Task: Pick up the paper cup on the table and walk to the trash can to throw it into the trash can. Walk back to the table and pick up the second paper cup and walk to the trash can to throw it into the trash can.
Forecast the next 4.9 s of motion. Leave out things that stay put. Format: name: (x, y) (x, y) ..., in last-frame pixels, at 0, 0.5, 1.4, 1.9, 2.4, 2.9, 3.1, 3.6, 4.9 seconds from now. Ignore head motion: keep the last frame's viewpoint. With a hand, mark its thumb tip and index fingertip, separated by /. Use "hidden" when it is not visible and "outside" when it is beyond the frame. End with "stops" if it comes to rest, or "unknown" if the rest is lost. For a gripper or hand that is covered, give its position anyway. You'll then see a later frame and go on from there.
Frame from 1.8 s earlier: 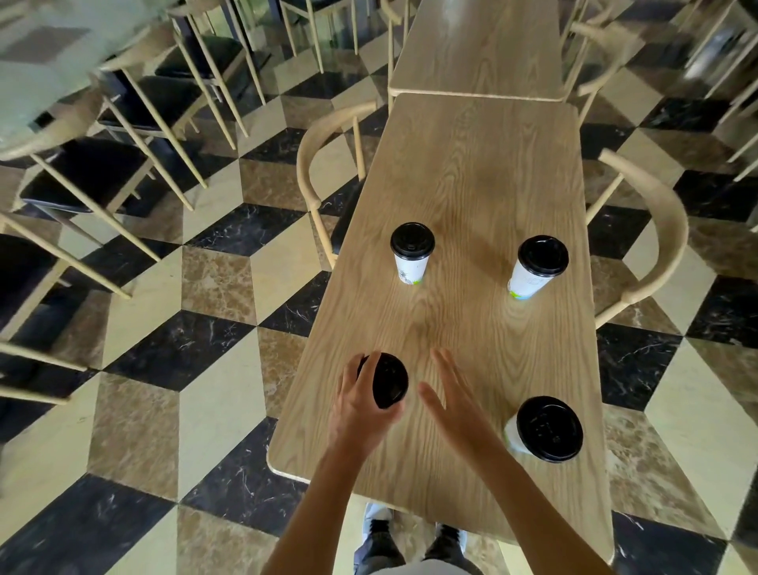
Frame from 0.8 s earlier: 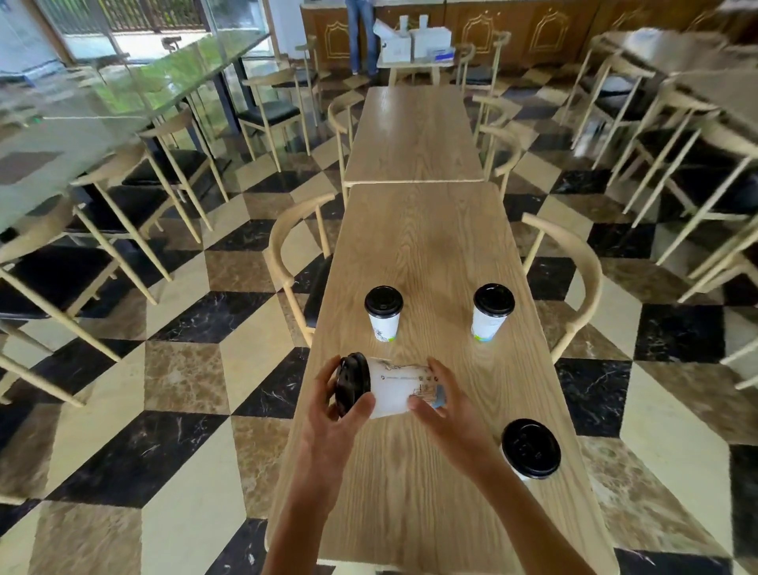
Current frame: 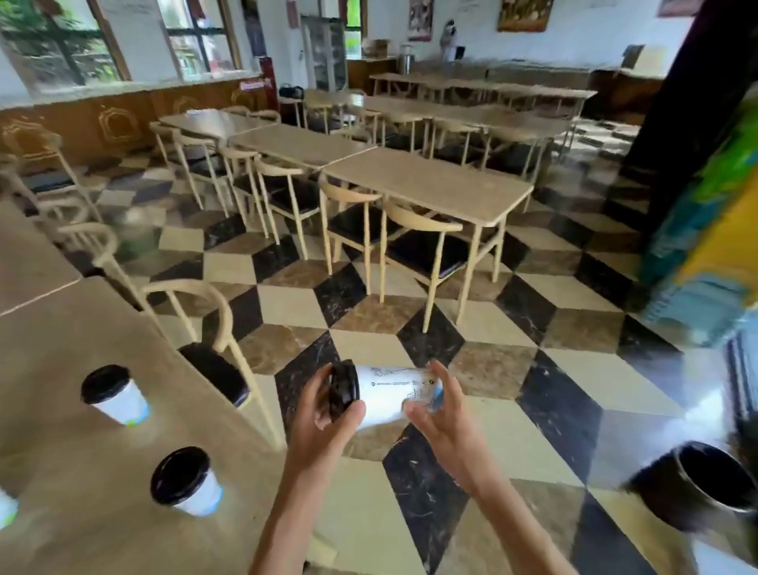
white paper cup with black lid: (385, 394) (697, 405) outside outside (722, 479) (697, 485) (696, 491) stops
left hand: (363, 409)/(340, 364) (717, 397)/(676, 354) outside outside (756, 433)/(739, 428) (725, 449)/(709, 445) (731, 442)/(713, 440) outside (659, 220)/(618, 206)
right hand: (406, 402)/(429, 360) (743, 417)/outside outside outside outside (743, 477)/(753, 496) (753, 476)/outside outside (682, 201)/(657, 185)

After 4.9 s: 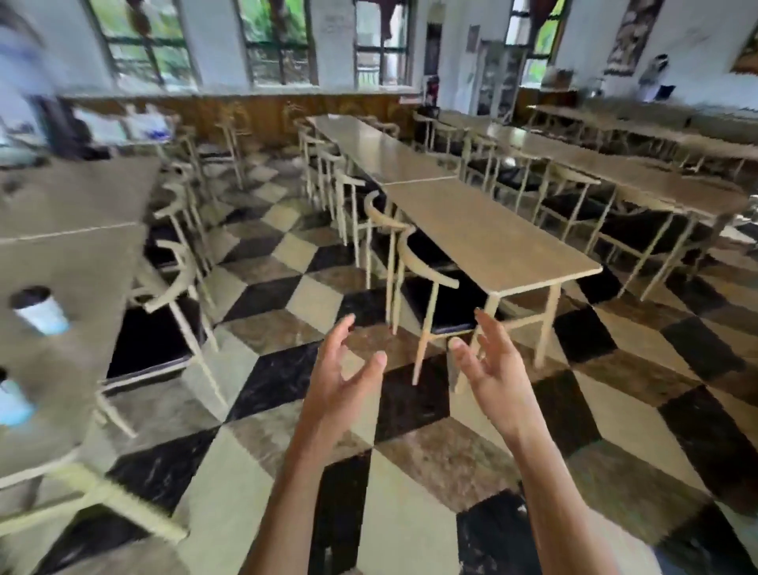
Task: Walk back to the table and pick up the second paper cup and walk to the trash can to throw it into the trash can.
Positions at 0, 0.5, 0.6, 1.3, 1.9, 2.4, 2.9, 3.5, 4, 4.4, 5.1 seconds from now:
white paper cup with black lid: (9, 398) (9, 398) (9, 398) (9, 398) outside (5, 347) (155, 322) (435, 480) outside outside outside
left hand: (381, 352)/(356, 311) outside outside outside outside outside (77, 296)/(100, 284) (373, 444)/(403, 408) outside outside outside
right hand: (451, 341)/(475, 305) outside/(28, 297) outside outside outside/(18, 334) outside/(28, 319) (133, 310)/(174, 308) (429, 515)/(469, 520) outside outside outside

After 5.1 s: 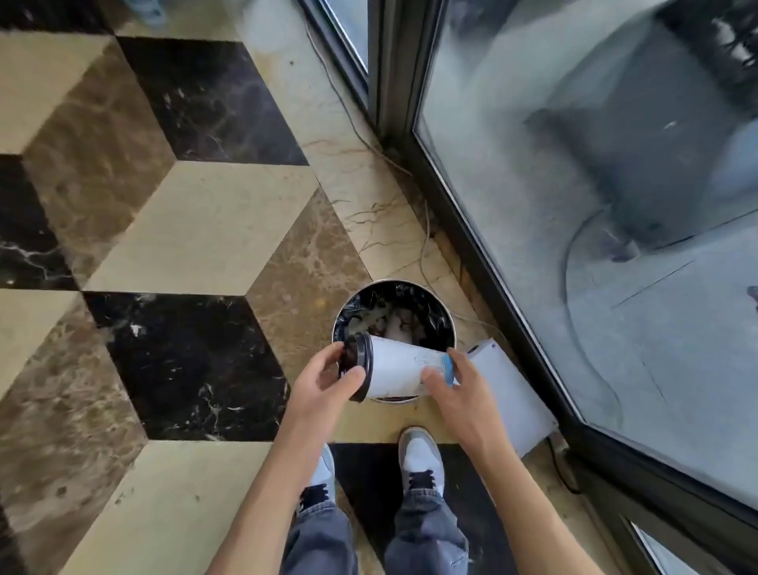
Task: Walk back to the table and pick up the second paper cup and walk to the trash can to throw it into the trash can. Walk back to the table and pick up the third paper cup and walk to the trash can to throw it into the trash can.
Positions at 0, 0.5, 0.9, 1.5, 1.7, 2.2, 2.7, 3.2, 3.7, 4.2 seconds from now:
white paper cup with black lid: (397, 368) (386, 342) (385, 328) stops
left hand: (363, 373)/(352, 344) (355, 347)/(348, 331) (297, 328)/(291, 299) unknown
right hand: (427, 367)/(447, 345) (419, 347)/(435, 330) (418, 310)/(436, 278) unknown

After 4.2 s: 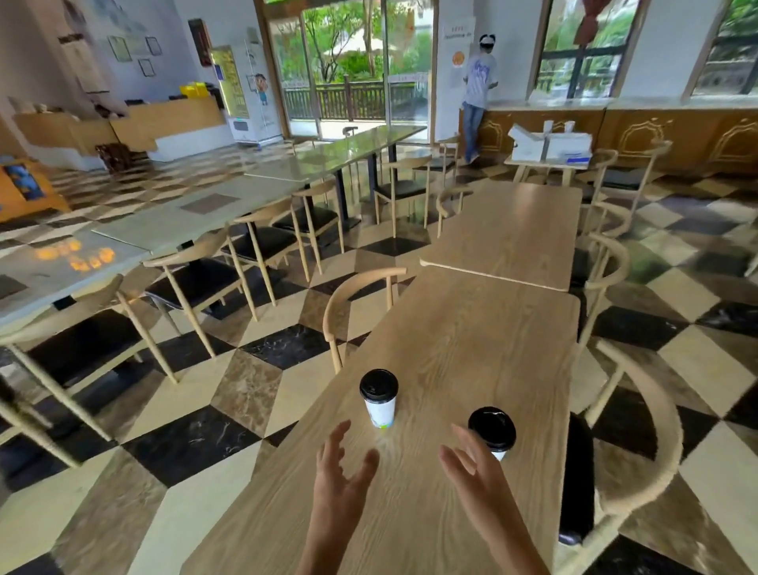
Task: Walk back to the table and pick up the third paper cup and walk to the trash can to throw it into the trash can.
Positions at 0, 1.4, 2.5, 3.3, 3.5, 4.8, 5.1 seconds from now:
white paper cup with black lid: (379, 397) (417, 401) hidden hidden hidden hidden hidden
left hand: (374, 453)/(352, 422) (408, 390)/(397, 366) unknown
right hand: (440, 450)/(449, 420) (434, 426)/(446, 410) unknown

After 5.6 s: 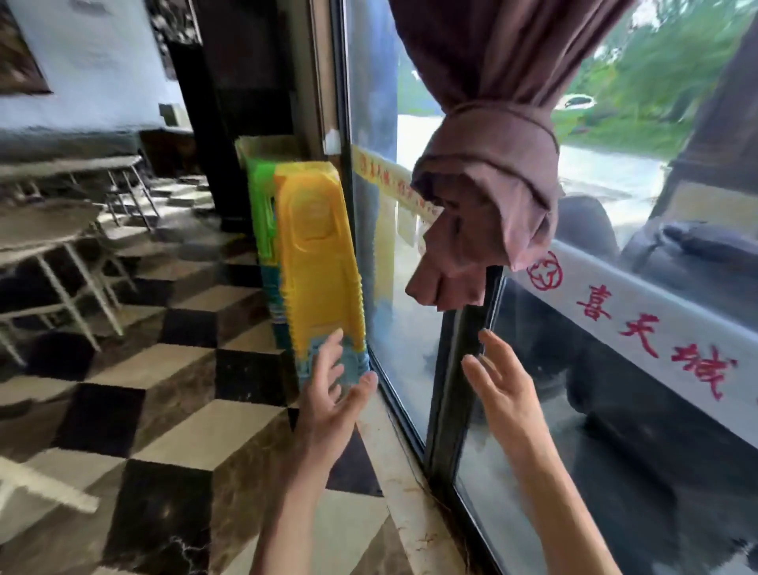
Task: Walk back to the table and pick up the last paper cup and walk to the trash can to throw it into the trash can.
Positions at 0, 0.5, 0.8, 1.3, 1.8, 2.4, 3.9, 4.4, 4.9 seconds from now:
left hand: (373, 374)/(344, 330) outside unknown
right hand: (464, 357)/(476, 326) (260, 381)/(269, 304) unknown

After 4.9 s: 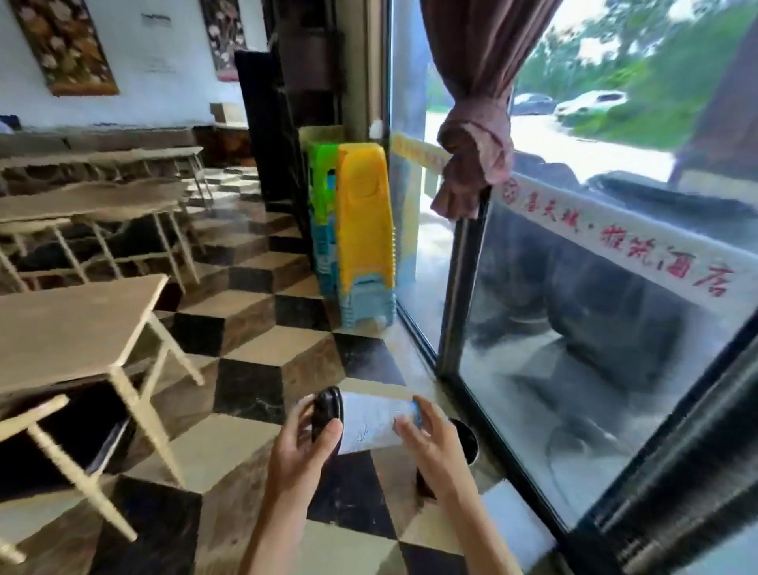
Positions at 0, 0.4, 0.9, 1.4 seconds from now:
white paper cup with black lid: (366, 421) (430, 343) (460, 344) (452, 425)
left hand: (340, 422)/(322, 403) (413, 325)/(405, 313) (452, 319)/(443, 318) (444, 398)/(436, 397)
right hand: (396, 419)/(407, 398) (448, 343)/(460, 336) (477, 338)/(484, 336) (466, 414)/(471, 413)

